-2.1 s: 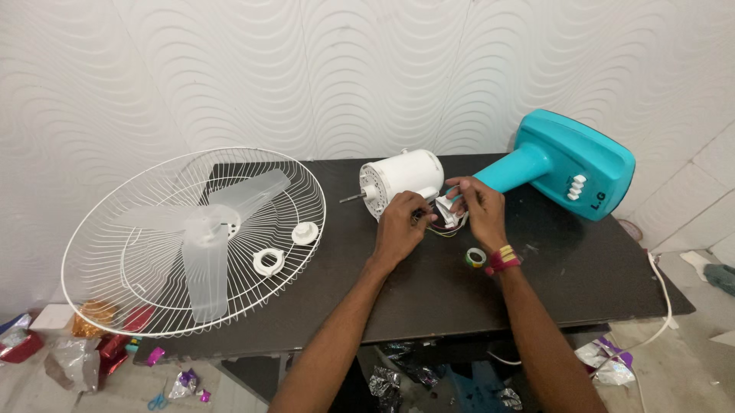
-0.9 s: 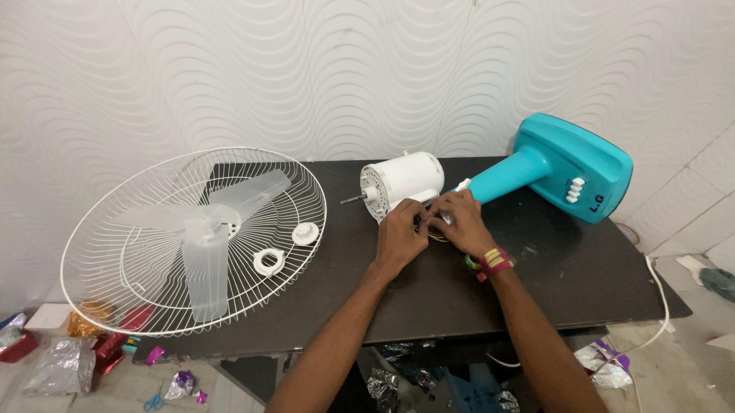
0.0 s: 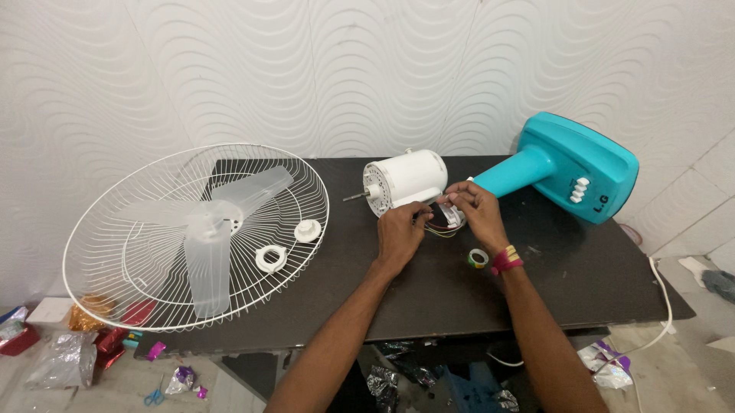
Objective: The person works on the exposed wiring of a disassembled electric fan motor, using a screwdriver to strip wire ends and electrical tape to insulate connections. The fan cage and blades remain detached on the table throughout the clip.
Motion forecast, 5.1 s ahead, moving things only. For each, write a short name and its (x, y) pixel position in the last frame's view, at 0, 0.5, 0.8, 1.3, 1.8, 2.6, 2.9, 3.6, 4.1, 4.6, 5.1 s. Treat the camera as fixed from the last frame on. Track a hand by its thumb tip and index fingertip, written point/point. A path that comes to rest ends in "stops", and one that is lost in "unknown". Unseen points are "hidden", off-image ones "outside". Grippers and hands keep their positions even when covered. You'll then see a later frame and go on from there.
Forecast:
left hand: (430, 213)/(428, 208) (430, 205)/(429, 197) (429, 206)/(419, 195) (430, 206)/(419, 193) (429, 207)/(419, 194) (431, 209)/(425, 197) (429, 208)/(427, 204) (423, 210)/(422, 210) (422, 211)/(421, 210) (423, 206)/(421, 206) (426, 207)/(425, 206)
right hand: (451, 195)/(447, 190) (443, 201)/(439, 195) (441, 200)/(439, 195) (441, 201)/(440, 195) (434, 204)/(434, 195) (441, 199)/(442, 197) (439, 201)/(442, 199) (433, 206)/(433, 201) (432, 208)/(432, 204) (432, 213)/(433, 189) (434, 206)/(434, 200)

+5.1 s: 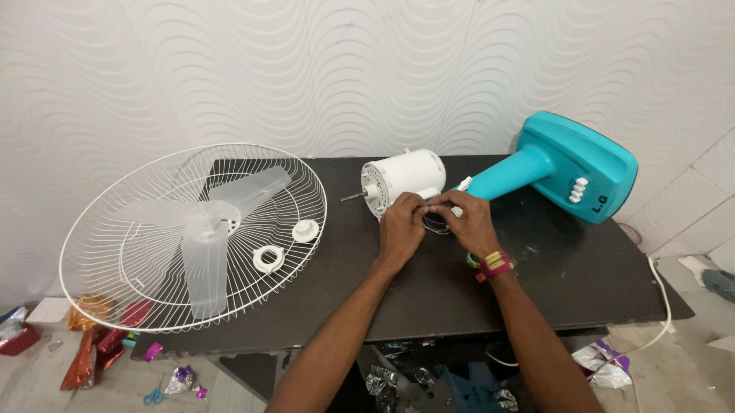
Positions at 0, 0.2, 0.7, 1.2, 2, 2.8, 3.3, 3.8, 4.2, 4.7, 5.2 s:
green and yellow tape roll: (472, 259) (472, 259) (472, 259) (472, 259) (481, 258) (450, 200) (434, 195) (437, 199) (438, 207) (464, 182) (446, 198)
left hand: (426, 207)/(424, 205) (427, 207)/(427, 205) (432, 212)/(426, 197) (418, 221)/(420, 199) (429, 220)/(421, 209) (430, 204)/(427, 203) (425, 199)/(422, 198) (429, 198)/(428, 191) (432, 202)/(428, 196) (430, 204)/(428, 197) (449, 209)/(441, 184)
right hand: (433, 206)/(434, 199) (436, 203)/(439, 199) (462, 187)/(455, 176) (470, 191)/(469, 182) (475, 271)/(478, 251) (456, 204)/(452, 200) (441, 199)/(434, 191) (440, 203)/(438, 201) (439, 210)/(441, 207) (476, 182)/(461, 186) (450, 203)/(446, 198)

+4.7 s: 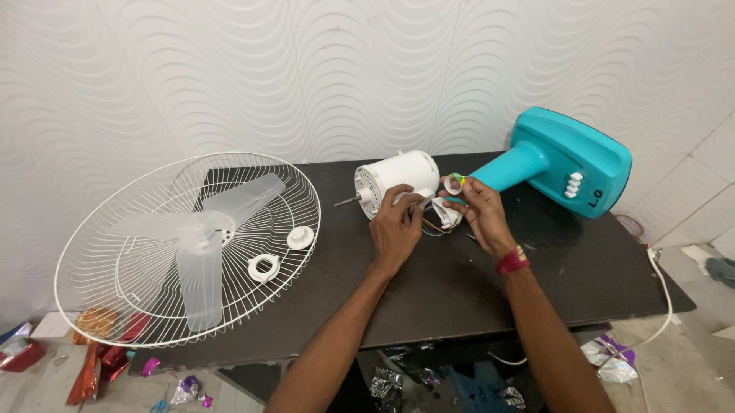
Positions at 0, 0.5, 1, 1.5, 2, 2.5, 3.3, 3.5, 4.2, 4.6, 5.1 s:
green and yellow tape roll: (455, 184) (437, 200) (435, 200) (438, 200) (435, 202) stops
left hand: (421, 206)/(420, 200) (441, 211)/(431, 186) (433, 207)/(428, 191) (430, 210)/(431, 204) (425, 201)/(425, 194) (430, 207)/(426, 195) stops
right hand: (467, 183)/(453, 187) (442, 205)/(438, 199) (439, 209)/(437, 199) (438, 213)/(445, 192) (436, 220)/(435, 189) (436, 214)/(441, 192) (432, 215)/(442, 198) stops

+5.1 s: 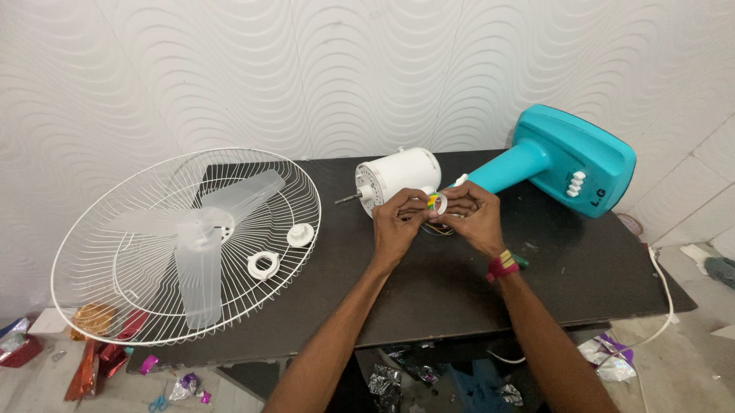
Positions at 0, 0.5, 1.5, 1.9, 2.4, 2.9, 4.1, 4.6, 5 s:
left hand: (434, 210)/(430, 197) (425, 198)/(428, 193) (418, 209)/(415, 202) (431, 209)/(423, 193) (434, 207)/(429, 196) (436, 211)/(433, 198) (437, 210)/(432, 200) (427, 201)/(431, 196) (419, 200)/(422, 198)

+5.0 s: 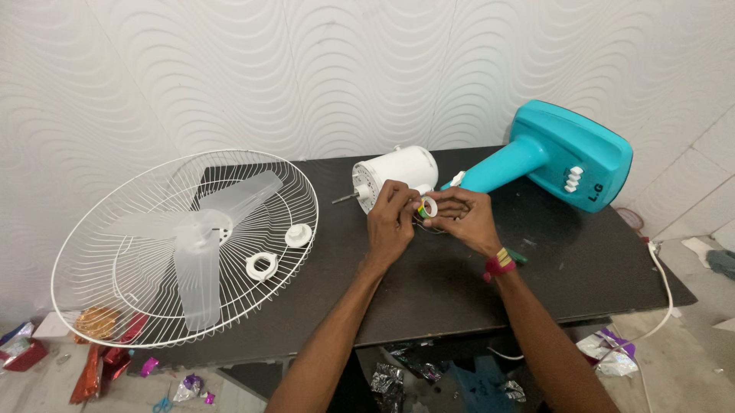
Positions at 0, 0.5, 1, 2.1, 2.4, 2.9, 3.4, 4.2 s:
green and yellow tape roll: (427, 208) (435, 198) (431, 205) (433, 200) (439, 198) (423, 212) (432, 230) (455, 265)
green-handled screwdriver: (513, 256) (513, 256) (513, 256) (513, 256) (513, 256) (513, 256) (513, 256) (535, 250)
small black capacitor: hidden hidden hidden hidden hidden hidden (416, 212) (453, 240)
left hand: (415, 199)/(418, 197) (416, 195)/(420, 198) (421, 201)/(412, 192) (425, 202)/(420, 189) (428, 209)/(422, 181) (423, 212)/(413, 171) (434, 223)/(430, 183) (459, 253)/(477, 223)
right hand: (427, 221)/(428, 195) (430, 205)/(443, 198) (418, 219)/(439, 185) (428, 211)/(440, 207) (431, 204)/(446, 203) (429, 214)/(431, 211) (465, 193)/(460, 205) (521, 250)/(527, 244)

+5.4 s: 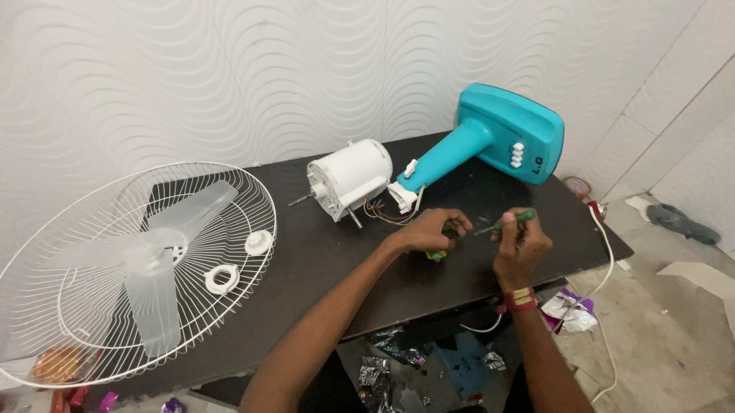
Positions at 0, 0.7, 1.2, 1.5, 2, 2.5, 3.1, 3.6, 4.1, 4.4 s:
green-handled screwdriver: (508, 223) (496, 221) (487, 222) (500, 222) (496, 222) (494, 222) (498, 219) (491, 225) (487, 226) (484, 227)
small black capacitor: (450, 233) (468, 236) (469, 238) (466, 236) (466, 235) (467, 234) hidden hidden hidden hidden
left hand: (452, 246)/(468, 228) (462, 249)/(476, 231) (463, 248)/(469, 232) (462, 249)/(477, 230) (461, 248)/(477, 232) (462, 247)/(476, 223) (451, 248)/(447, 231) (453, 251)/(451, 235) (457, 241)/(448, 243) (460, 245)/(447, 247)
right hand: (509, 210)/(503, 216) (492, 213)/(492, 220) (481, 217)/(482, 222) (498, 212)/(495, 221) (495, 214)/(496, 220) (494, 212)/(496, 221) (496, 210)/(499, 219) (490, 214)/(487, 222) (487, 215)/(487, 222) (478, 218)/(483, 223)

